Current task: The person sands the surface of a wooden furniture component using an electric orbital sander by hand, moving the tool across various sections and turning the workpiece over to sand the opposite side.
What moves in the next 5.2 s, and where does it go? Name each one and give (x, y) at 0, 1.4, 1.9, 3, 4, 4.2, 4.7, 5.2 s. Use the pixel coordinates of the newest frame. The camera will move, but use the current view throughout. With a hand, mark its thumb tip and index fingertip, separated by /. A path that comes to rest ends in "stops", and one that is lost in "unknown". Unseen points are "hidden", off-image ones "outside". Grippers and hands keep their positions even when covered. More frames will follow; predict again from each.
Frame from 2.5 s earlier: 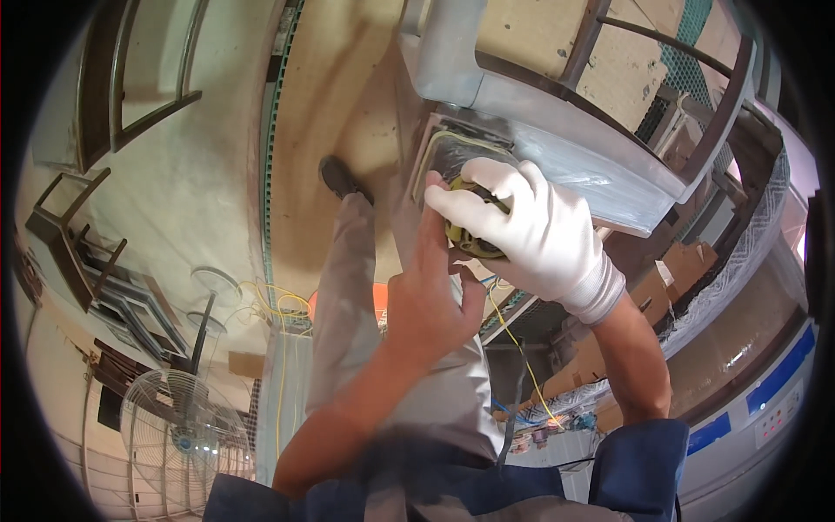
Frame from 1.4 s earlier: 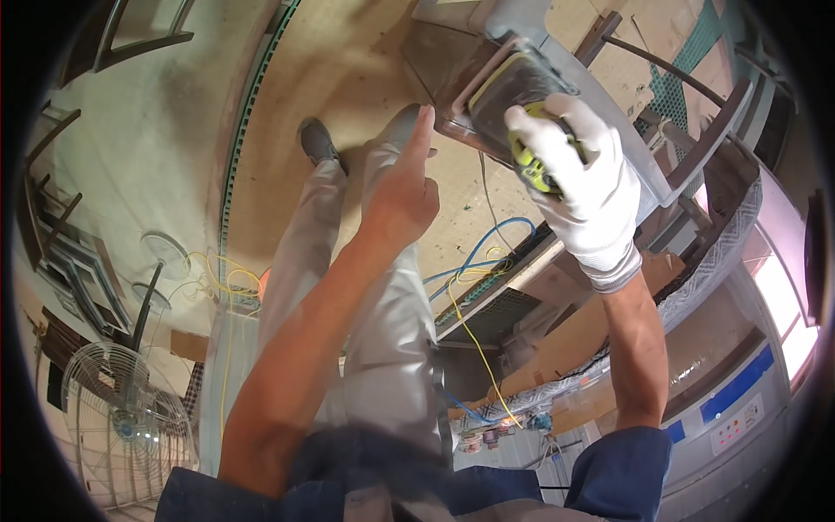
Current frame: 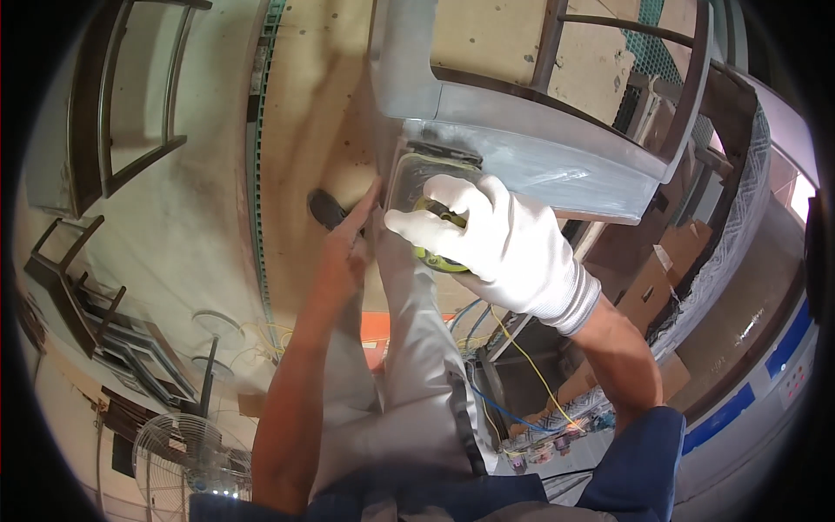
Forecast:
green and black electric sander: (438, 202) (429, 208) (423, 207) (423, 197) (361, 167) (362, 188) (373, 268) (393, 191)
left hand: (356, 248)/(375, 184) (370, 246)/(389, 191) (384, 257)/(402, 198) (370, 318)/(364, 297) (405, 316)/(398, 293) (401, 317)/(394, 294) (382, 330)/(357, 291) (428, 239)/(379, 167)
right hand: (459, 237)/(405, 212) (430, 242)/(368, 224) (405, 235)/(346, 201) (468, 218)/(377, 188) (393, 178)/(320, 151) (392, 202)/(323, 169) (421, 308)/(340, 251) (351, 236)/(329, 194)

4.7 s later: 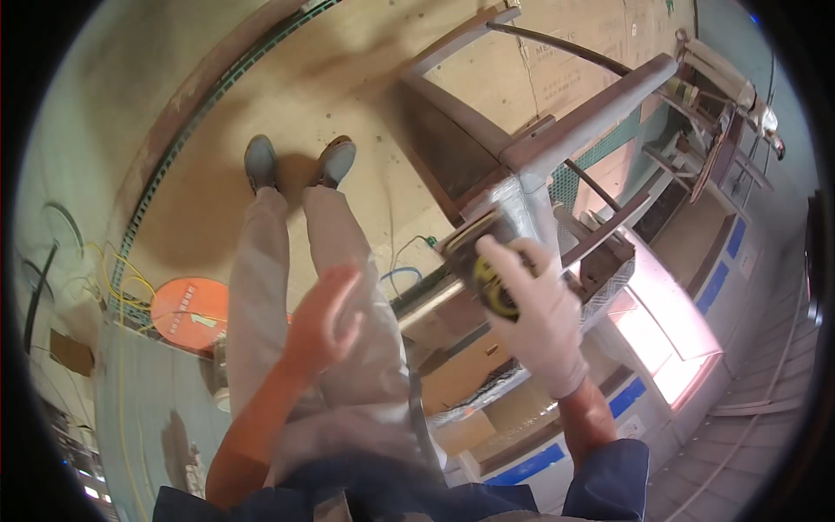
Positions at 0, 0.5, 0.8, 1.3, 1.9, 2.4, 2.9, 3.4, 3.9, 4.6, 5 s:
green and black electric sander: (485, 268) (476, 216) (477, 201) (472, 224) (452, 272) (488, 297) (466, 265) (465, 276) (451, 266) (473, 265) (474, 254)
left hand: (353, 317)/(353, 272) (475, 259)/(449, 185) (466, 244)/(443, 181) (460, 259)/(443, 202) (433, 302)/(447, 257) (510, 192)/(531, 183) (525, 186)/(505, 150) (524, 187)/(506, 153) (527, 191)/(508, 155) (514, 180)/(509, 151) (513, 176)/(504, 147)
right hand: (493, 305)/(485, 247) (445, 231)/(452, 191) (451, 210)/(449, 172) (470, 262)/(453, 211) (450, 318)/(443, 288) (474, 305)/(509, 308) (436, 276)/(492, 262) (439, 285)/(484, 276) (418, 280)/(467, 260) (445, 278)/(493, 269) (444, 261)/(491, 255)

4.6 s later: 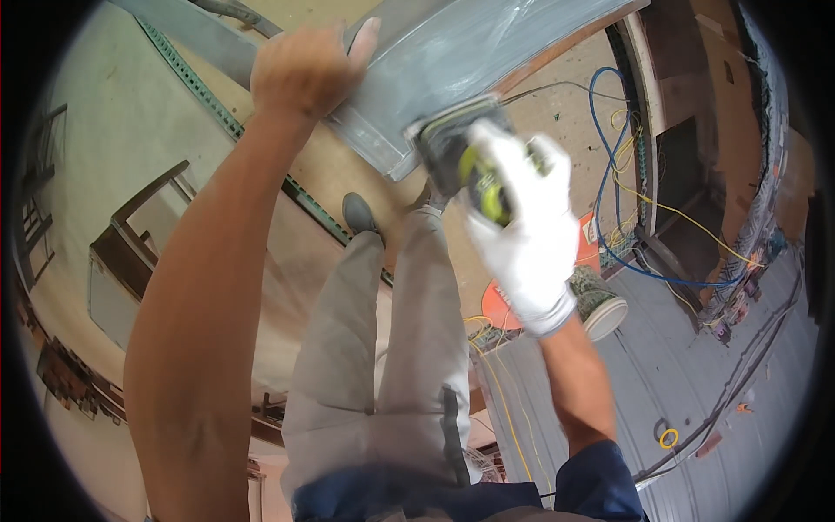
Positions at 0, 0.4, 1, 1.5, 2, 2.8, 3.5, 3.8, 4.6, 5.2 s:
green and black electric sander: (470, 159) (443, 164) (448, 143) (614, 24) (541, 99) (634, 21) (650, 6) outside (660, 27) (664, 22)
left hand: (373, 33)/(332, 46) (366, 36)/(329, 55) (357, 34)/(331, 57) (352, 37)/(327, 59) (336, 46)/(315, 58) outside outside outside/(403, 1) (391, 11)/(376, 8) (381, 9)/(366, 8)
right hand: (479, 199)/(482, 133) (438, 211)/(445, 144) (439, 187)/(455, 115) (611, 36)/(649, 3) (535, 135)/(546, 68) (633, 38)/(656, 0) (647, 24)/outside (671, 9)/outside (668, 34)/(668, 10) (678, 21)/outside

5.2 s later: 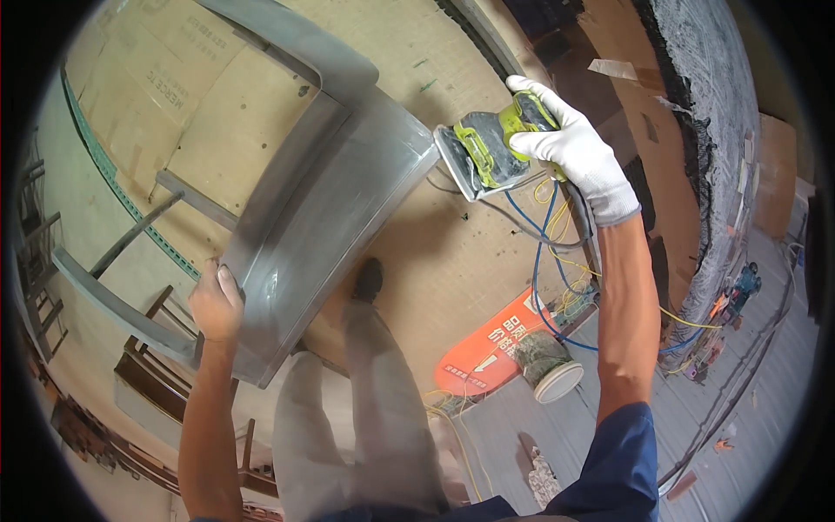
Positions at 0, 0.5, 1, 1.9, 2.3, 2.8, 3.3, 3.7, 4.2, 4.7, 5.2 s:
green and black electric sander: (496, 146) (503, 147) (486, 160) (490, 163) (323, 341) (269, 420) (313, 373) (331, 342) (354, 298) (429, 215) (363, 274)
left hand: (221, 268)/(217, 258) (220, 266)/(216, 260) (223, 255)/(222, 251) (225, 248)/(224, 248) (230, 238)/(229, 235) (214, 300)/(208, 292) (224, 298)/(214, 293) (220, 301)/(212, 288) (214, 311)/(208, 297) (211, 322)/(205, 306) (219, 317)/(212, 305)
right hand: (515, 137)/(514, 82) (518, 147)/(524, 83) (499, 178)/(515, 108) (494, 186)/(521, 132) (346, 377)/(317, 366) (286, 434)/(261, 436) (325, 389)/(310, 375) (347, 355)/(339, 337) (368, 325)/(359, 286) (443, 236)/(451, 184) (389, 294)/(362, 259)

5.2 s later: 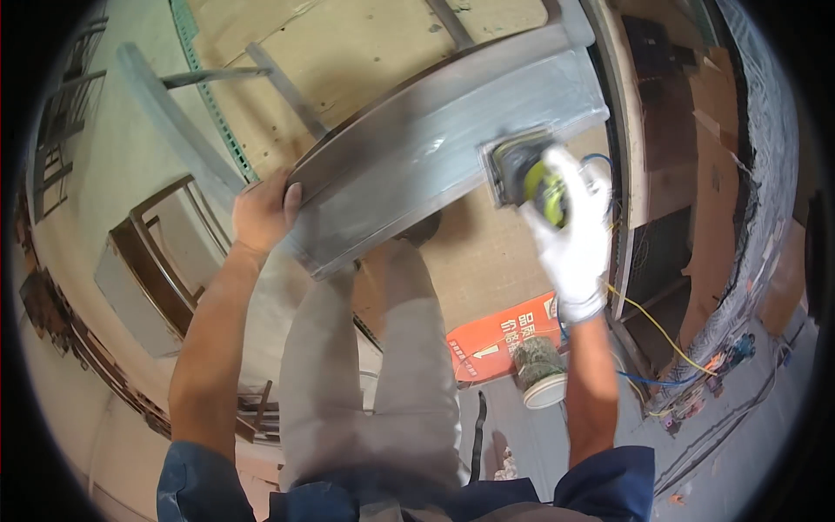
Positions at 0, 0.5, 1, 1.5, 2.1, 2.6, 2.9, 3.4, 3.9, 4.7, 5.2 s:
green and black electric sander: (528, 174) (459, 181) (340, 252) (323, 255) (329, 264) (383, 226) (334, 247) (352, 232) (394, 207) (337, 233) (417, 194)
left hand: (293, 185)/(290, 170) (315, 166)/(312, 163) (317, 161)/(302, 165) (316, 163)/(308, 161) (316, 161)/(305, 156) (311, 158)/(314, 145) (315, 161)/(301, 155) (316, 160)/(307, 151) (311, 156)/(305, 150) (319, 161)/(298, 169) (307, 161)/(313, 148)
right hand: (533, 205)/(547, 155) (460, 200)/(504, 148) (346, 277)/(335, 240) (334, 281)/(304, 243) (337, 287)/(309, 253) (392, 238)/(402, 197) (335, 264)/(337, 226) (358, 246)/(362, 209) (399, 230)/(427, 185) (351, 249)/(326, 212) (420, 212)/(438, 164)

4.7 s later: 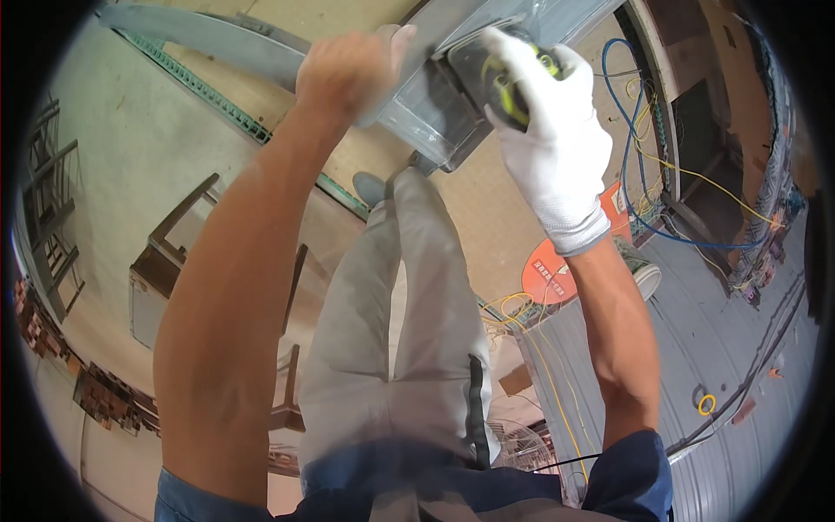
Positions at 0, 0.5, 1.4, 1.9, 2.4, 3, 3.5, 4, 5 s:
green and black electric sander: (493, 76) (556, 32) (474, 96) (462, 108) (492, 82) (453, 151) (549, 44) (570, 31) outside
left hand: (412, 35)/(372, 66) (390, 46)/(382, 44) (386, 61)/(371, 76) (383, 54)/(370, 59) (380, 67)/(367, 69) (403, 209)/(420, 146) (550, 99)/(547, 28) (568, 79)/(560, 14) (634, 27)/outside
right hand: (502, 104)/(489, 39) (557, 56)/outside (439, 111)/(513, 78) (424, 126)/(495, 91) (453, 108)/(520, 68) (449, 176)/(439, 118) (541, 70)/(549, 13) (562, 50)/outside (637, 9)/outside

